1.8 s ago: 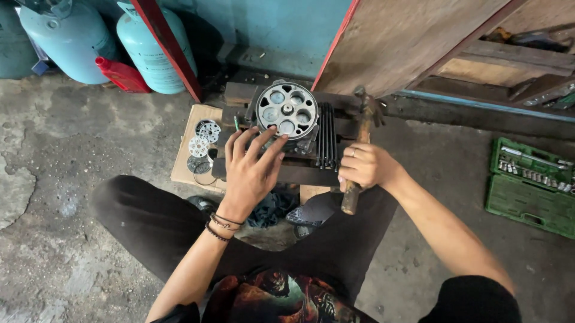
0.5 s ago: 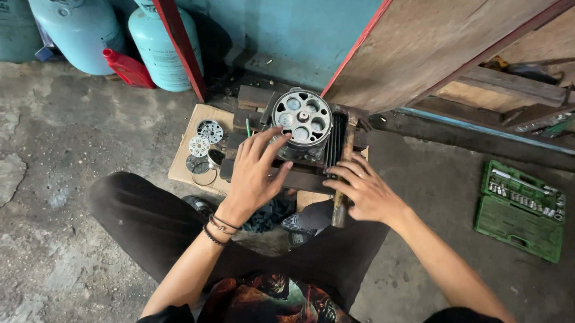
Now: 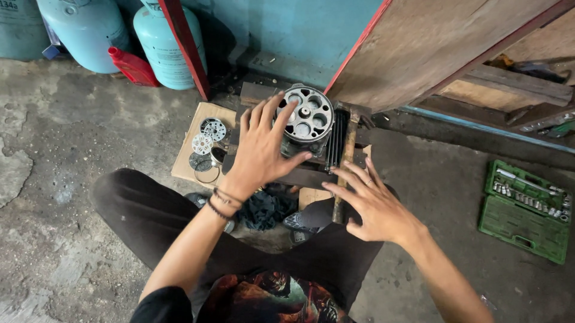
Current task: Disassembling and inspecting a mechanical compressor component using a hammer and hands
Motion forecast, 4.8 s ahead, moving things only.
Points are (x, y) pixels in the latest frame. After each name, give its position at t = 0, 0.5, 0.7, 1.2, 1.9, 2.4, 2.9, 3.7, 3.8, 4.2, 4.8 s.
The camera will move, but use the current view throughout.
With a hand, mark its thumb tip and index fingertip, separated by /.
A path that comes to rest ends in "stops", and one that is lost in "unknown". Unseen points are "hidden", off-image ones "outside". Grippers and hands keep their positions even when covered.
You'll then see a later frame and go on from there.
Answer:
metal compressor body: (305, 119) (305, 119) (304, 119) (303, 123) (298, 120) (293, 114) (288, 114) (278, 107) (277, 107) (278, 106) (282, 108)
bunch of long black bolts: (335, 141) (335, 141) (335, 141) (335, 141) (335, 141) (335, 141) (335, 141) (338, 123) stops
left hand: (313, 155)/(297, 98) (313, 152)/(307, 81) (312, 151)/(308, 85) (304, 150)/(308, 86) (298, 147)/(296, 81) (293, 136)/(291, 75) (279, 128)/(277, 69) (264, 119)/(266, 65) (263, 118)/(266, 65) (266, 118)/(266, 65) (270, 121)/(271, 68)
right hand: (352, 221)/(328, 185) (347, 213)/(350, 176) (346, 212)/(352, 177) (358, 221)/(368, 194) (354, 217)/(362, 195) (319, 177)/(334, 156) (297, 148)/(338, 130) (319, 144)/(341, 123) (325, 143)/(340, 121) (320, 143)/(341, 129) (320, 144)/(339, 125)

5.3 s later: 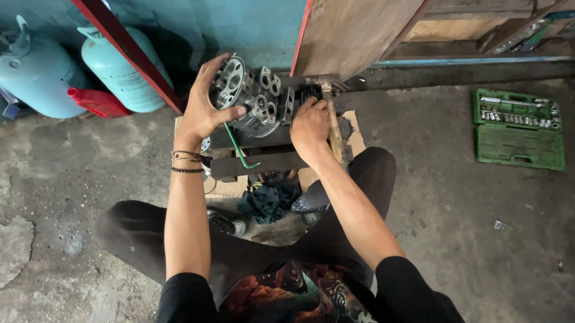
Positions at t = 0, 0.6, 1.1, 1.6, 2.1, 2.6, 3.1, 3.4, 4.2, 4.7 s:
metal compressor body: (251, 95) (252, 94) (255, 98) (271, 102) (270, 111) stops
bunch of long black bolts: (310, 93) (314, 90) (312, 99) (346, 152) (324, 169) (210, 203) (147, 203) (160, 170) (247, 169) (198, 135)
left hand: (246, 112)/(231, 57) (247, 112)/(232, 56) (256, 115)/(238, 58) (277, 126)/(267, 63) (280, 137)/(247, 77) (189, 182)/(199, 172) (122, 182)/(130, 177) (137, 144)/(121, 144) (75, 97)/(79, 104) (97, 96)/(102, 96)
right hand: (305, 116)/(316, 98) (307, 117)/(319, 99) (297, 131)/(309, 117) (340, 156)/(334, 133) (322, 169)/(308, 143) (209, 201)/(208, 200) (157, 208)/(162, 215) (153, 179)/(156, 186) (233, 179)/(235, 184) (183, 154)/(175, 142)

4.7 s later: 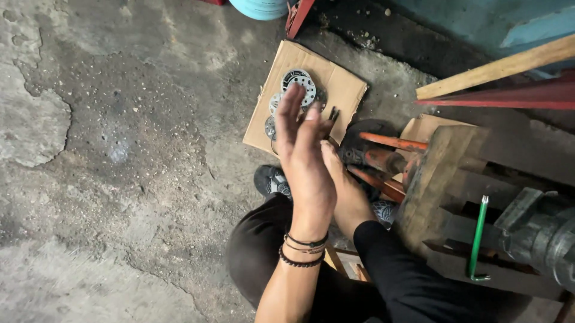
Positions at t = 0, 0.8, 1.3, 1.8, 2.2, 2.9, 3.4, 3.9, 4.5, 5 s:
wooden-handled claw hammer: outside outside outside outside outside (572, 253) outside outside outside outside
metal compressor body: (544, 235) (544, 235) (544, 235) (544, 235) (544, 235) (536, 222) (540, 208) (544, 209) (549, 215) (563, 214)
left hand: (320, 112)/(297, 85) (349, 160)/(342, 145) (335, 155)/(331, 148) (331, 127)/(331, 115) outside outside outside outside outside outside
right hand: (333, 171)/(325, 147) (299, 164)/(300, 151) (297, 165)/(298, 156) (320, 224)/(318, 214) outside (556, 305)/outside outside outside outside outside

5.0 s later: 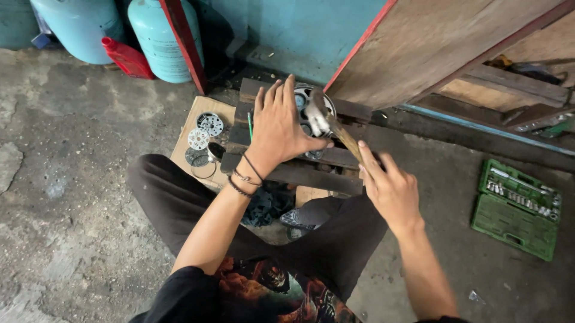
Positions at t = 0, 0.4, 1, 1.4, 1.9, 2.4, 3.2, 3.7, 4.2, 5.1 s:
wooden-handled claw hammer: (349, 143) (350, 139) (351, 143) (381, 124) (371, 132) (360, 148) (355, 152) (364, 163) (356, 167) (373, 157)
left hand: (330, 146)/(290, 75) (325, 148)/(293, 76) (323, 146)/(295, 78) (325, 146)/(297, 78) (324, 145)/(314, 88) (322, 143)/(312, 87) (325, 146)/(314, 91) (318, 91)/(318, 82) (320, 86)/(317, 84) (311, 73)/(313, 73)
right hand: (363, 167)/(360, 143) (372, 160)/(356, 139) (375, 161)/(358, 142) (375, 153)/(384, 123) (371, 158)/(361, 137) (358, 157)/(352, 141) (351, 163)/(348, 146) (359, 175)/(358, 162) (349, 180)/(347, 169) (362, 177)/(366, 158)

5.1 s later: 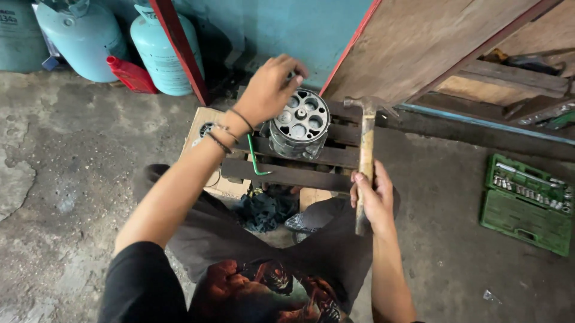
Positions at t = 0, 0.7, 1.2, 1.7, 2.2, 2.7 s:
wooden-handled claw hammer: (367, 157) (364, 158) (363, 167) (358, 169) (354, 173) (352, 175)
left hand: (300, 78)/(302, 77) (297, 70)/(292, 79) (293, 143)/(288, 120) (297, 144)/(291, 124) (291, 150)/(292, 147) (294, 149)/(293, 146)
right hand: (358, 178)/(361, 159) (356, 178)/(360, 159) (355, 182)/(361, 168) (350, 184)/(355, 168) (347, 184)/(349, 172) (344, 184)/(345, 176)

